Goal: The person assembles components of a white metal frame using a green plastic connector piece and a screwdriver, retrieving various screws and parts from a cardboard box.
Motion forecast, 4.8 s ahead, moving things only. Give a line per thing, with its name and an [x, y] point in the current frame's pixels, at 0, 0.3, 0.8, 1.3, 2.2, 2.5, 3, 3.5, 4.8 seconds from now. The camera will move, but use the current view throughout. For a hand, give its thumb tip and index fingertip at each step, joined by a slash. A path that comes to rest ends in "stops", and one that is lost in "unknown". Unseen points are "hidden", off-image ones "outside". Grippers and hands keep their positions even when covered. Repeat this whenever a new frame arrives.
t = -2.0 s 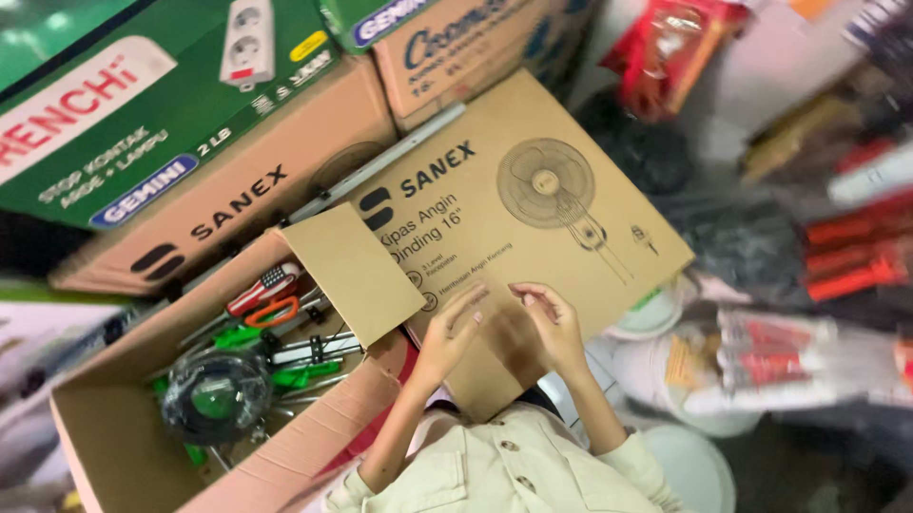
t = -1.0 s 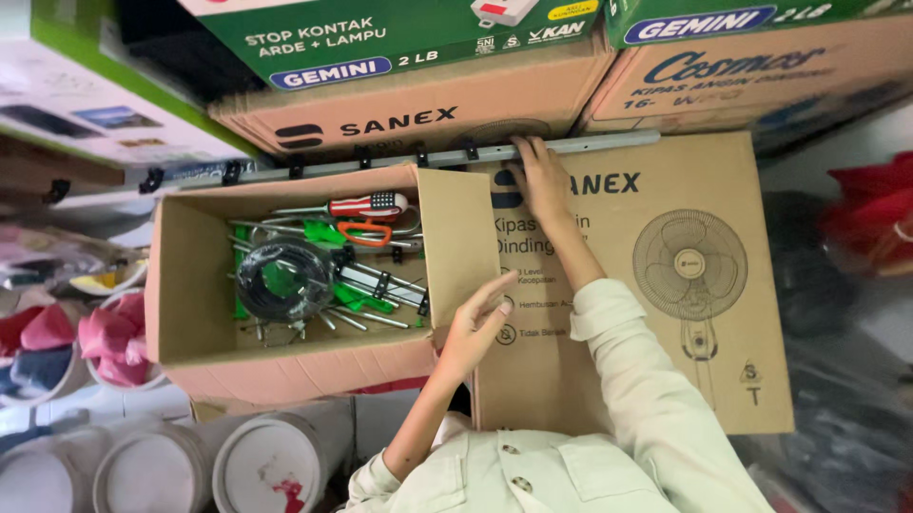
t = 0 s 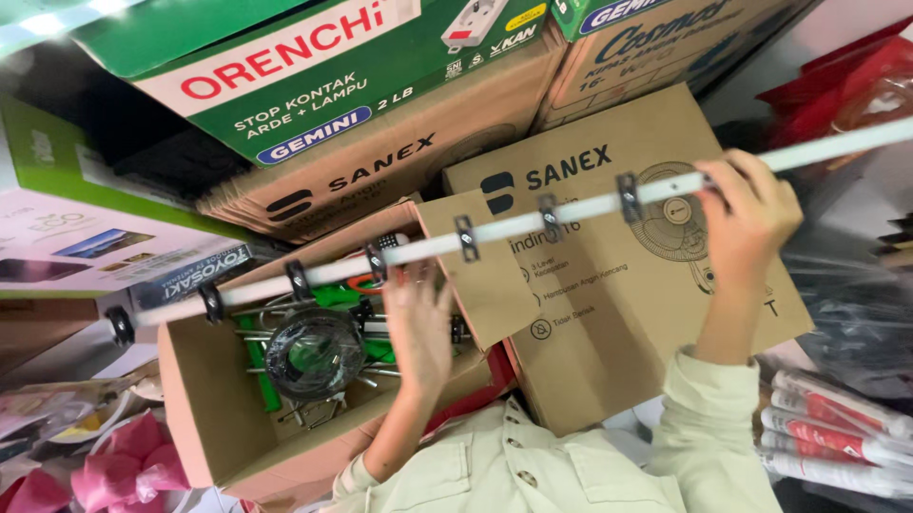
long white metal bar with black clips: [478, 235] [535, 269] [657, 279] [774, 306] [634, 275] [499, 260] [408, 277] [360, 281] [354, 276]
short white bar with three black clips: [430, 323] [430, 323] [430, 323] [430, 323] [430, 323] [430, 323] [430, 323] [383, 322] [433, 316]
left hand: [396, 288]/[395, 252] [395, 280]/[384, 252] [538, 238]/[531, 219] [617, 247]/[610, 231] [528, 261]/[523, 251] [421, 258]/[412, 243] [327, 305]/[321, 301] [279, 328]/[282, 319] [280, 335]/[284, 326]
right hand: [698, 192]/[705, 175] [745, 269]/[759, 255] [732, 324]/[773, 293] [701, 295]/[716, 271] [601, 285]/[603, 252] [568, 319]/[564, 308] [454, 316]/[442, 310] [413, 282]/[394, 269] [523, 315]/[509, 304]

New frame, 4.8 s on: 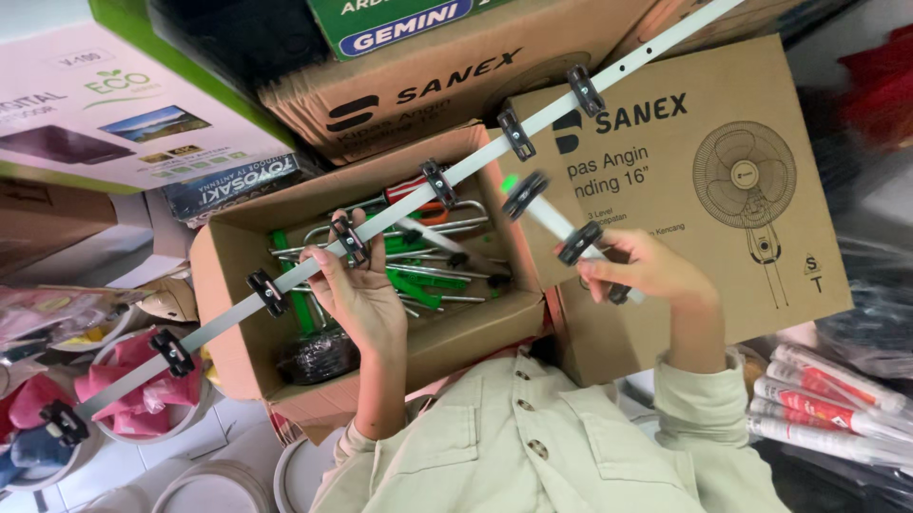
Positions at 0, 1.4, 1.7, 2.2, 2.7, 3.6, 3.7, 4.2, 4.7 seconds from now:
long white metal bar with black clips: [417, 200] [419, 206] [414, 204] [416, 207] [388, 211] [388, 222] [381, 219] [383, 220] [448, 226]
short white bar with three black clips: [573, 239] [671, 237] [676, 232] stops
green plastic connector half: hidden hidden hidden hidden hidden hidden hidden [469, 277] [628, 236]
left hand: [319, 256]/[322, 248] [308, 253]/[307, 241] [305, 255]/[304, 246] [304, 266]/[303, 255] [271, 275]/[272, 266] [264, 276]/[266, 266] [258, 275]/[258, 264] [258, 273]/[255, 261] [219, 262]/[215, 246]
right hand: [579, 269]/[561, 256] [666, 262]/[682, 247] [641, 247]/[640, 228] [417, 286]/[410, 275] [500, 270]/[492, 272] [357, 283]/[346, 277] [364, 269]/[337, 260] [481, 291]/[457, 266] [636, 243]/[648, 210]

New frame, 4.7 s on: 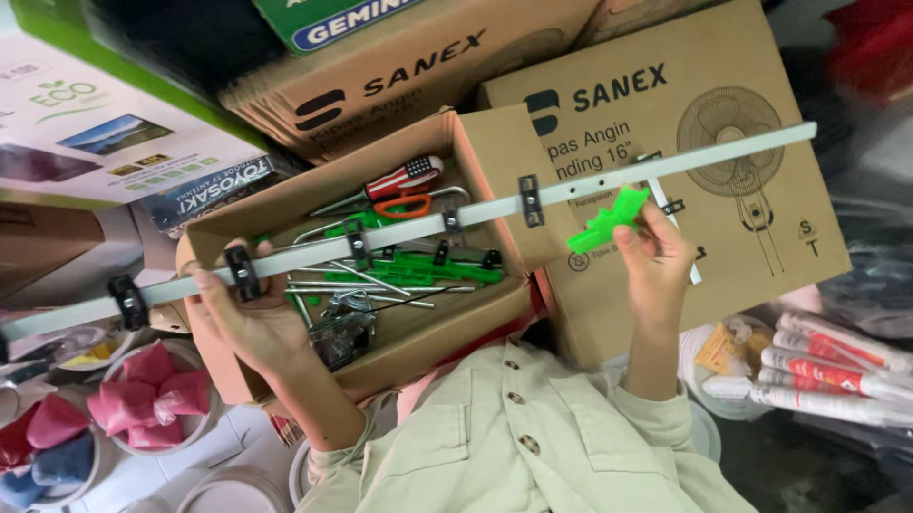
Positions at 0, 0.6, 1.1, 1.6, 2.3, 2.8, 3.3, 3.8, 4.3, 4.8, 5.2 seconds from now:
long white metal bar with black clips: [428, 225] [417, 266] [413, 285] [409, 283] [403, 271] [389, 299] [393, 336] [321, 322] [306, 318] [283, 316] [276, 327]
green plastic connector half: [609, 221] [571, 240] [584, 258] [575, 263] [560, 252] [564, 271] [578, 335] [686, 303] [667, 236] [645, 252] [628, 244]
left hand: [195, 279]/[191, 264] [176, 310]/[172, 293] [128, 348]/[135, 333] [123, 345]/[129, 328] [342, 284]/[342, 244] [471, 294]/[439, 279] [462, 330]/[436, 311] [380, 323]/[344, 303] [381, 316]/[342, 293] [363, 317]/[330, 293] [345, 319]/[307, 294]
right hand: [617, 227]/[627, 192] [579, 231]/[580, 206] [585, 261]/[612, 225] [573, 275]/[588, 236] [565, 255]/[571, 231] [558, 288]/[575, 253] [581, 324]/[589, 321] [679, 306]/[723, 283] [687, 236]/[678, 219] [641, 302]/[643, 234] [626, 270]/[631, 231]

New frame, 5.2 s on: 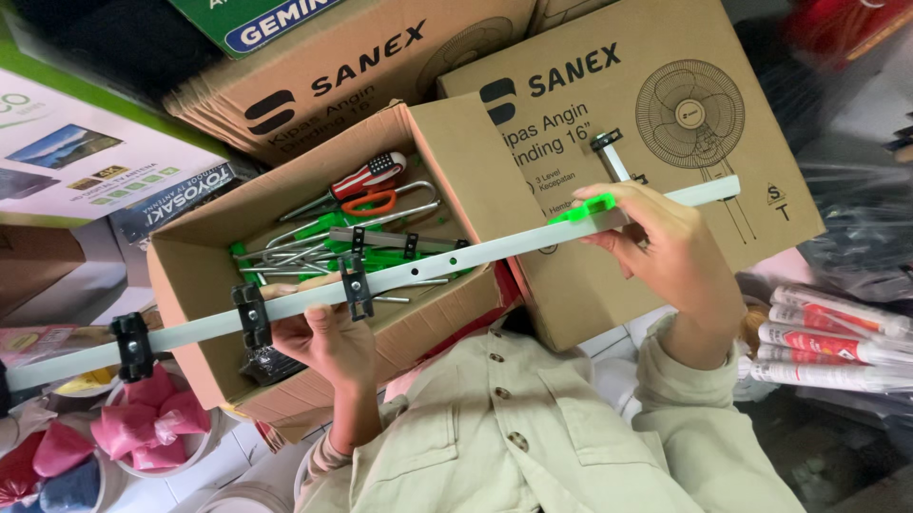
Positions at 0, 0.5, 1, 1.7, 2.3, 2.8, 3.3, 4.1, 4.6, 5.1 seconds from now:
long white metal bar with black clips: [242, 318] [238, 325] [225, 338] [221, 355] [221, 363] [222, 344] [224, 335] [224, 357] [246, 370] [227, 378]
green plastic connector half: [585, 211] [579, 224] [582, 253] [579, 268] [631, 228] [583, 225] [574, 244] [569, 252] [581, 238] [595, 265]
left hand: [317, 310]/[282, 289] [312, 317]/[282, 293] [298, 335]/[269, 311] [291, 353]/[261, 325] [291, 351]/[267, 322] [276, 329]/[241, 313] [269, 316]/[237, 308] [300, 343]/[257, 308] [329, 338]/[284, 326] [314, 342]/[271, 337]
right hand: [587, 238]/[586, 198] [586, 234]/[583, 206] [590, 242]/[590, 236] [594, 263]/[592, 248] [642, 224]/[649, 212] [596, 231]/[607, 223] [588, 261]/[594, 253] [570, 257]/[561, 219] [577, 237]/[578, 214] [575, 263]/[591, 229]

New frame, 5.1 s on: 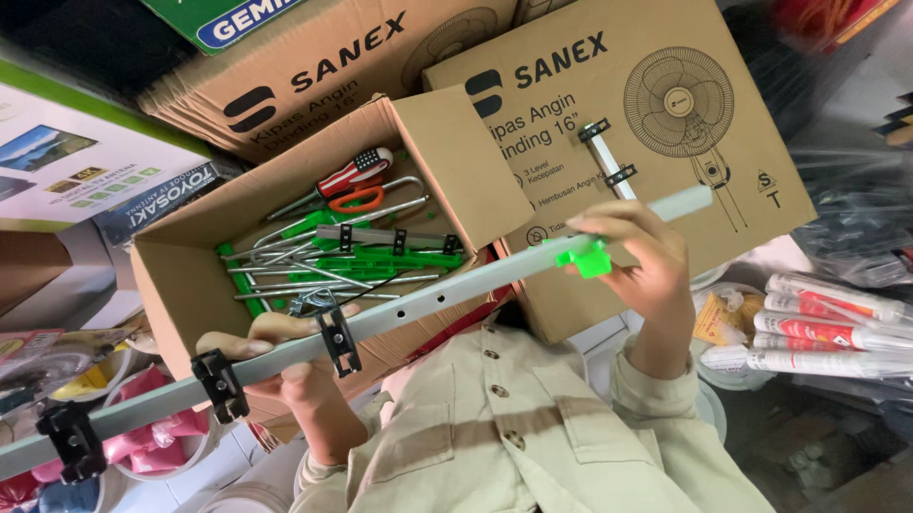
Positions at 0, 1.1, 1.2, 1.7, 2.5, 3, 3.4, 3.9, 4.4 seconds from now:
long white metal bar with black clips: [214, 385] [229, 337] [232, 344] [231, 324] [194, 364] [155, 375] [144, 396] [129, 389] [171, 365]
green plastic connector half: [586, 258] [526, 253] [527, 246] [513, 219] [466, 193] [426, 184] [397, 182] [400, 189] [450, 217]
green plastic connector half: hidden hidden hidden hidden hidden hidden hidden [381, 287] [628, 240]
left hand: [304, 345]/[260, 340] [287, 340]/[259, 306] [306, 314]/[298, 303] [359, 298]/[349, 286] [313, 325]/[298, 311] [283, 331]/[268, 320] [264, 343]/[248, 327] [254, 343]/[239, 328] [296, 330]/[284, 316]
right hand: [567, 257]/[581, 222] [553, 264]/[546, 234] [550, 259]/[545, 228] [566, 238]/[567, 202] [426, 289]/[412, 287] [392, 262]/[359, 239] [346, 241]/[335, 235] [405, 276]/[383, 231] [646, 229]/[650, 197]

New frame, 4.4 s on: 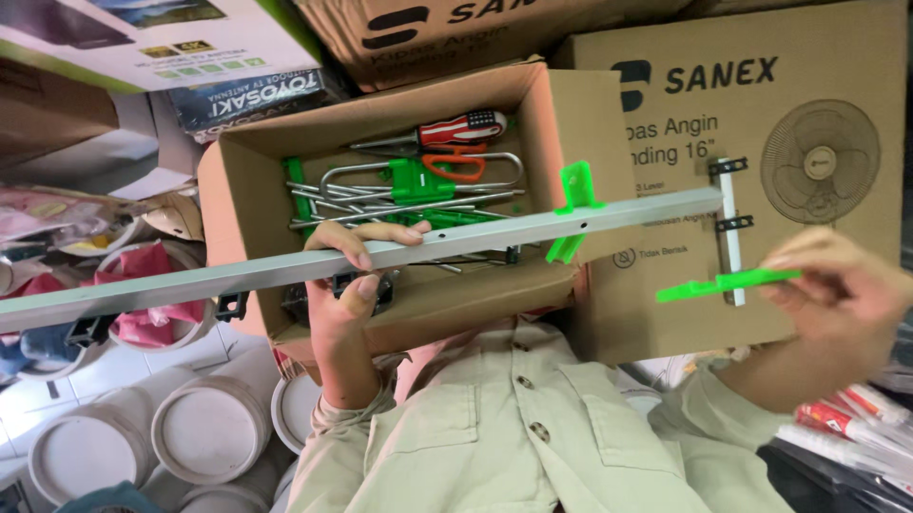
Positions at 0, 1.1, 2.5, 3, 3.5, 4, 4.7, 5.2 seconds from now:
long white metal bar with black clips: [242, 275] [283, 265] [297, 267] [311, 302] [305, 307] [319, 322] [324, 334] [321, 322]
green plastic connector half: [576, 208] [622, 240] [615, 202] [632, 213] [626, 215] [647, 227] [650, 224] [652, 233]
green plastic connector half: [728, 284] [715, 219] [604, 237] [625, 241] [612, 248] [635, 254] [647, 251] [645, 257]
left hand: [377, 276]/[363, 256] [414, 282]/[403, 259] [445, 265]/[425, 251] [453, 295]/[432, 280] [435, 307]/[416, 288] [453, 322]/[437, 299] [464, 326]/[447, 311] [455, 325]/[442, 304]
right hand: [751, 279]/[774, 249] [761, 258]/[774, 237] [632, 242]/[615, 223] [662, 238]/[631, 199] [632, 251]/[632, 234] [646, 261]/[667, 252] [670, 257]/[656, 216] [664, 262]/[657, 229]

